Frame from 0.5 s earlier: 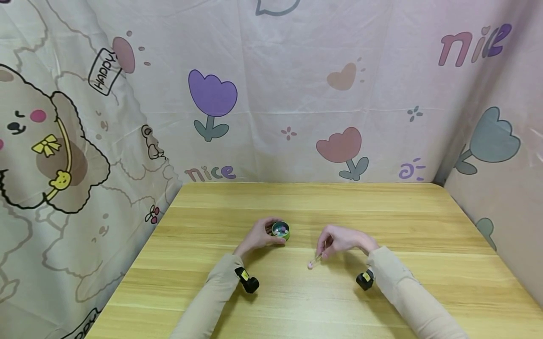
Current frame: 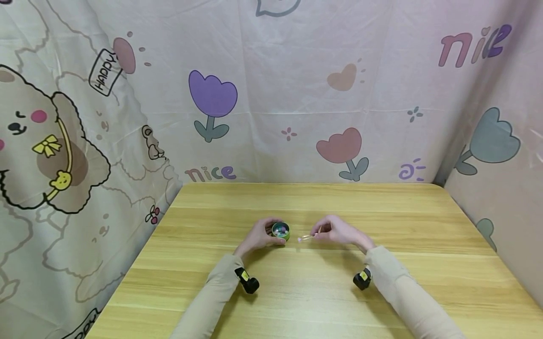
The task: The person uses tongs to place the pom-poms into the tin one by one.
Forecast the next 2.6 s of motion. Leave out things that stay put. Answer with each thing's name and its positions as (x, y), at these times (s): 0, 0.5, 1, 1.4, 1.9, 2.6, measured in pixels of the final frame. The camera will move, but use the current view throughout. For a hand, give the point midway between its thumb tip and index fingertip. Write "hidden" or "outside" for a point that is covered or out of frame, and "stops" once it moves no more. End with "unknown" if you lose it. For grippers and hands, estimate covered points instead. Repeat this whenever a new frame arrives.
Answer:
small clear tongs: (309, 236) (297, 228) (296, 226) (296, 225) (297, 225) hidden
pink pom-pom: (300, 239) (287, 228) (286, 228) (286, 227) (286, 228) (284, 232)
right hand: (308, 240) (296, 230) stops

